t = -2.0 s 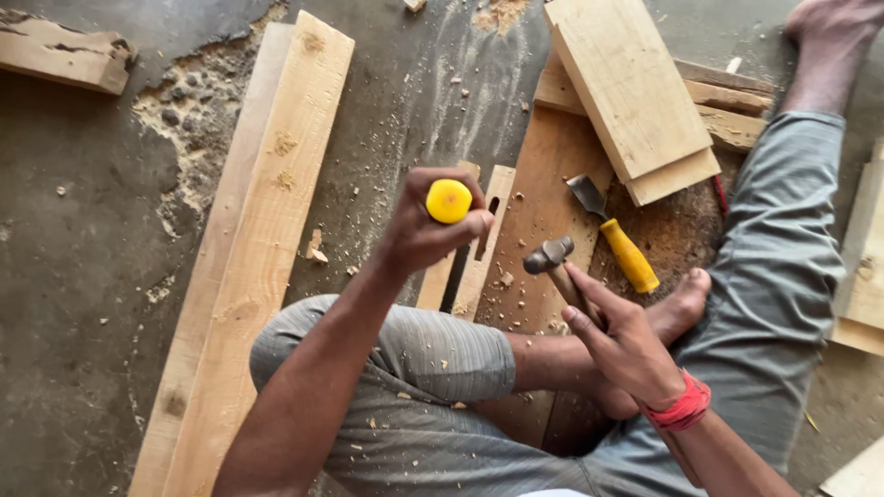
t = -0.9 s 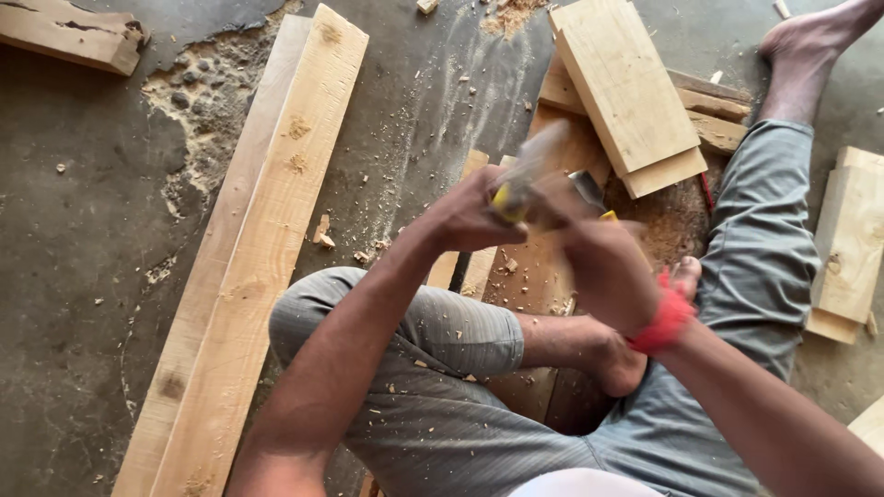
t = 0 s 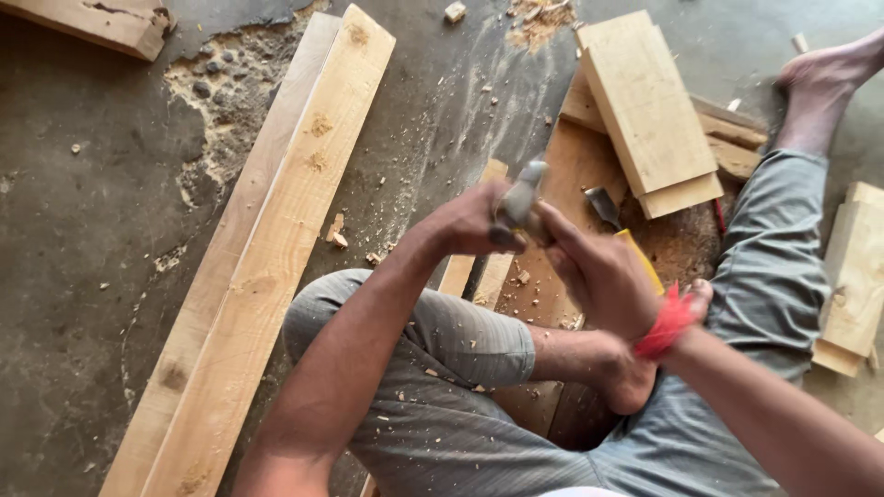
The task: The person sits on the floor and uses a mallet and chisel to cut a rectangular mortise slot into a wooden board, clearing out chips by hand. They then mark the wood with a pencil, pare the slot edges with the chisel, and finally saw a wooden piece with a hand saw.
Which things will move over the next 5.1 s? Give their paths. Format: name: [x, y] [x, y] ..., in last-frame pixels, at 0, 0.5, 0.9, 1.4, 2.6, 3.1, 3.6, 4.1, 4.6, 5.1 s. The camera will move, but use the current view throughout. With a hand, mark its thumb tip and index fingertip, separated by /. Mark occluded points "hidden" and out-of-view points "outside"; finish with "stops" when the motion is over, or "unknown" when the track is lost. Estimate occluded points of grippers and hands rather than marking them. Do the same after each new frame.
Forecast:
narrow chisel with yellow handle: [515, 211] [514, 210] [488, 179] [517, 215] [525, 179] [490, 187] [500, 198] [501, 205] [496, 209] [494, 215]
ball-peen hammer with wooden handle: [566, 255] [648, 316] [651, 327] [706, 250] [619, 335] [606, 297] [560, 185] [595, 189] [671, 160] [567, 253]
left hand: [520, 246]/[527, 230] [539, 212]/[523, 212] [523, 196]/[507, 198] [534, 245]/[518, 238] [541, 176]/[519, 182] [516, 195]/[499, 199] [519, 214]/[511, 196] [516, 222]/[511, 216] [508, 233]/[506, 223] [504, 235]/[505, 223]
right hand: [580, 253]/[575, 214] [641, 288]/[621, 244] [648, 297]/[627, 258] [711, 246]/[675, 219] [616, 300]/[602, 266] [610, 270]/[591, 236] [550, 206]/[534, 173] [596, 197]/[583, 134] [544, 245]/[530, 207] [540, 240]/[537, 183]

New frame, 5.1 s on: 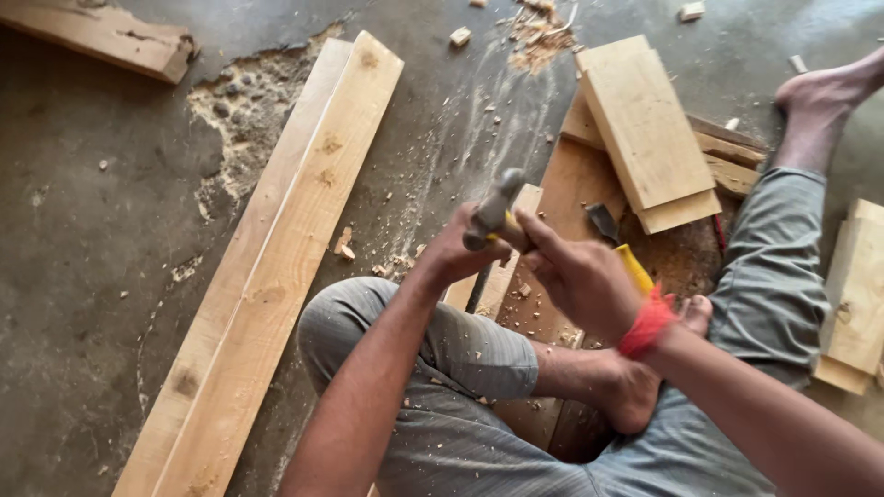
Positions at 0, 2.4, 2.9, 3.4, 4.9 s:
narrow chisel with yellow handle: [497, 229] [510, 248] [512, 256] [513, 237] [455, 210]
ball-peen hammer with wooden handle: [559, 265] [546, 344] [546, 344] [555, 377] [583, 335]
right hand: [537, 253]/[534, 198] [496, 216]/[494, 238] [494, 226]/[490, 244] [543, 334]/[571, 332] [547, 319]/[557, 332]

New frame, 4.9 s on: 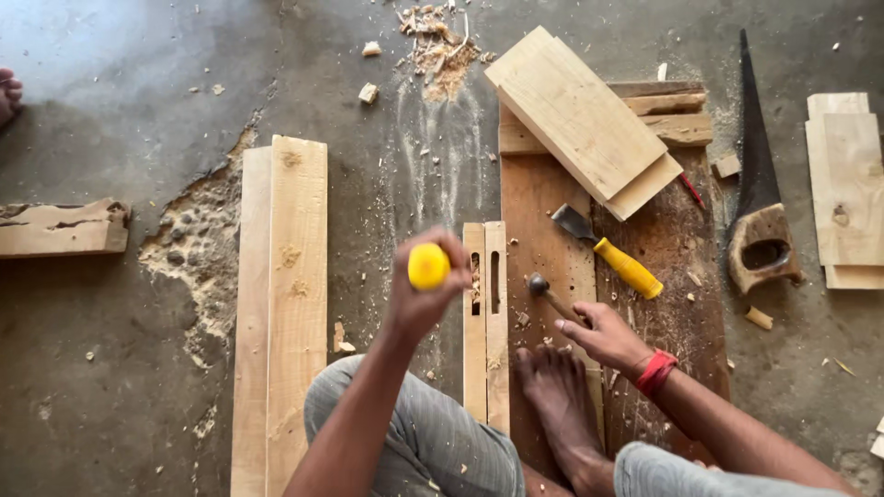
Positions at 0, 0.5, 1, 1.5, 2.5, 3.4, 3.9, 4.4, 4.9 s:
narrow chisel with yellow handle: [430, 268] [488, 305] [489, 252] [471, 223] [477, 215] [481, 228] [474, 213] [486, 208] [481, 231]
ball-peen hammer with wooden handle: [597, 338] [607, 359] [634, 312] [578, 282] [614, 113] [563, 217] [628, 236] [615, 156] [600, 195]
left hand: [472, 275]/[463, 273] [510, 303]/[500, 291] [508, 252]/[499, 245] [511, 235]/[502, 229] [495, 186]/[493, 198] [505, 214]/[501, 221] [498, 190]/[492, 194] [504, 193]/[499, 202] [500, 211]/[496, 218]
right hand: [559, 325]/[573, 332] [561, 334]/[565, 341] [607, 293]/[606, 296] [548, 253]/[556, 242] [565, 111]/[566, 93] [551, 203]/[550, 206] [592, 224]/[590, 219] [576, 144]/[574, 130] [547, 178]/[546, 181]

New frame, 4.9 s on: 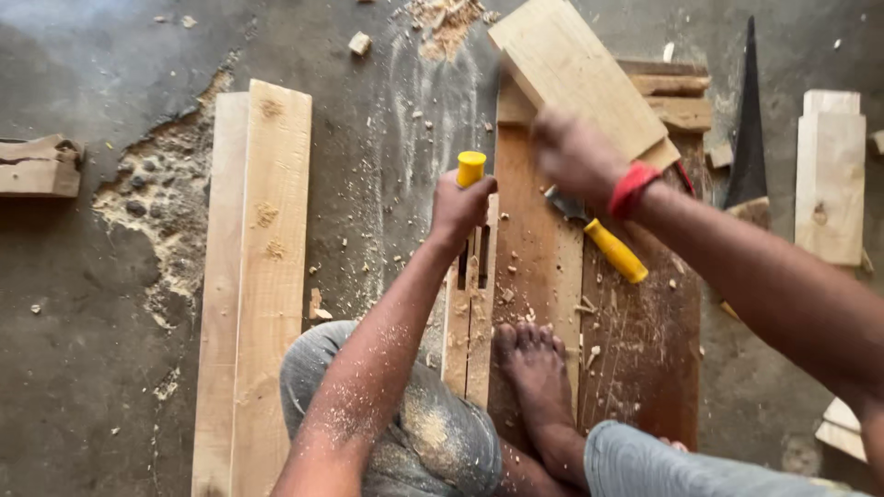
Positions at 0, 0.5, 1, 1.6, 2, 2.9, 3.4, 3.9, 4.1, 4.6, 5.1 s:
narrow chisel with yellow handle: [468, 204] [477, 208] [470, 174] [477, 178] [478, 194] [362, 206] [391, 194] [475, 201] [470, 170] [474, 200] [443, 154]
ball-peen hammer with wooden handle: [601, 173] [633, 222] [622, 242] [591, 173] [598, 174] [587, 317] [601, 331] [599, 322] [606, 310] [553, 166] [608, 224]
left hand: [492, 184]/[487, 191] [503, 182]/[497, 191] [501, 162]/[495, 165] [501, 161]/[494, 169] [499, 191]/[492, 194] [394, 176]/[385, 190] [422, 169]/[415, 174] [494, 191]/[495, 196] [494, 162]/[490, 174] [494, 180]/[487, 191] [471, 161]/[467, 166]
right hand: [545, 153]/[542, 156] [591, 225]/[599, 220] [579, 228]/[583, 230] [565, 155]/[555, 151] [554, 138]/[554, 135] [555, 313]/[570, 285] [505, 412]/[488, 387] [567, 319]/[580, 304] [569, 298]/[573, 284] [509, 148]/[489, 129] [560, 208]/[544, 175]

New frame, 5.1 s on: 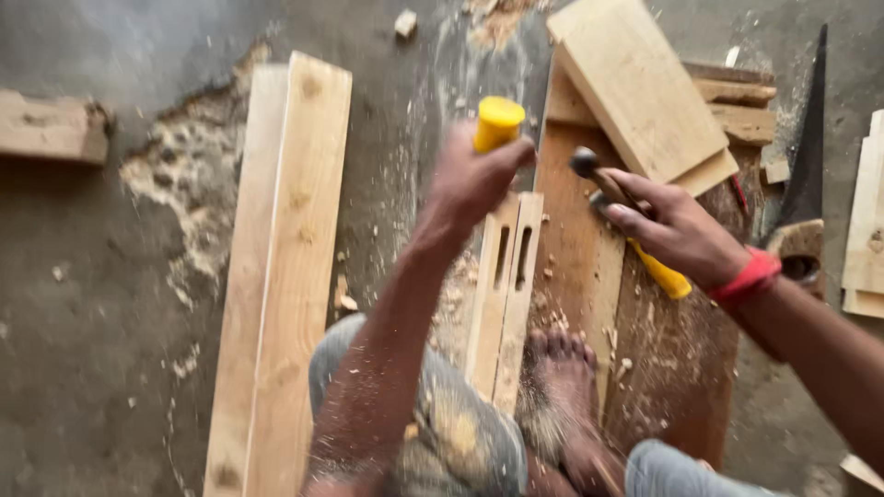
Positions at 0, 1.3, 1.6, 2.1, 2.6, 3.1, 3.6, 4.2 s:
narrow chisel with yellow handle: [493, 149] [483, 339] [492, 317] [493, 314] [506, 315] [497, 343] [495, 304] [495, 265]
ball-peen hammer with wooden handle: [663, 237] [642, 352] [624, 386] [580, 409] [614, 383] [610, 403] [606, 372] [651, 391]
left hand: [522, 158]/[517, 163] [475, 384]/[491, 372] [495, 350]/[513, 342] [497, 344]/[511, 332] [512, 339]/[525, 334] [497, 399]/[536, 387] [501, 340]/[516, 332] [521, 253]/[507, 254]
right hand: [608, 215]/[592, 178] [602, 344]/[616, 337] [561, 404]/[582, 393] [528, 416]/[548, 391] [543, 411]/[561, 372] [550, 450]/[574, 408] [542, 417]/[565, 385] [589, 395]/[604, 375]

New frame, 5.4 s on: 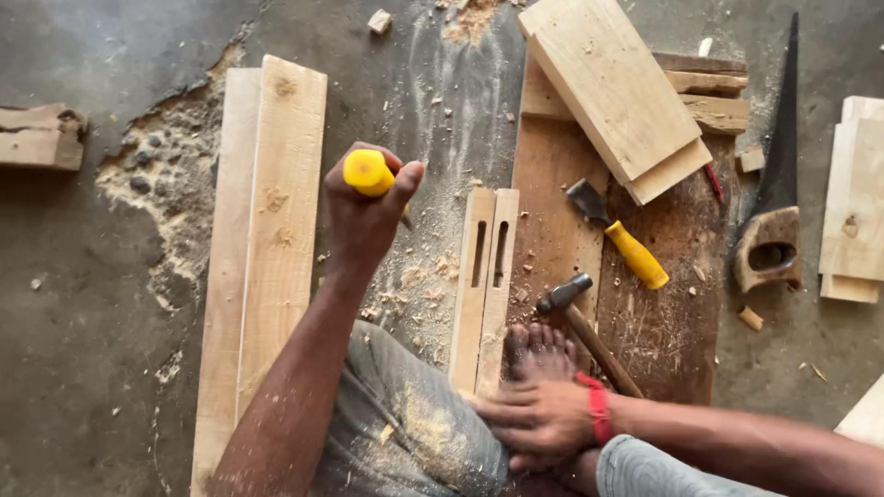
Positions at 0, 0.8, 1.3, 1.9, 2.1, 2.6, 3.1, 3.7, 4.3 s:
narrow chisel with yellow handle: [376, 185] [506, 241] [513, 306] [514, 190] [493, 166] [478, 299] [475, 295] [487, 195] [394, 192]
left hand: [418, 172]/[400, 169] [551, 248]/[529, 236] [556, 330]/[532, 320] [539, 175]/[531, 189] [524, 162]/[517, 175] [493, 325]/[501, 314] [483, 332]/[491, 319] [510, 177]/[504, 175] [423, 183]/[403, 179]
right hand: [511, 450]/[479, 394] [556, 359]/[554, 353] [549, 367]/[547, 360] [544, 361]/[540, 353] [553, 362]/[549, 353] [543, 362]/[538, 354] [549, 362]/[545, 353] [548, 368]/[542, 356] [506, 308]/[513, 257]

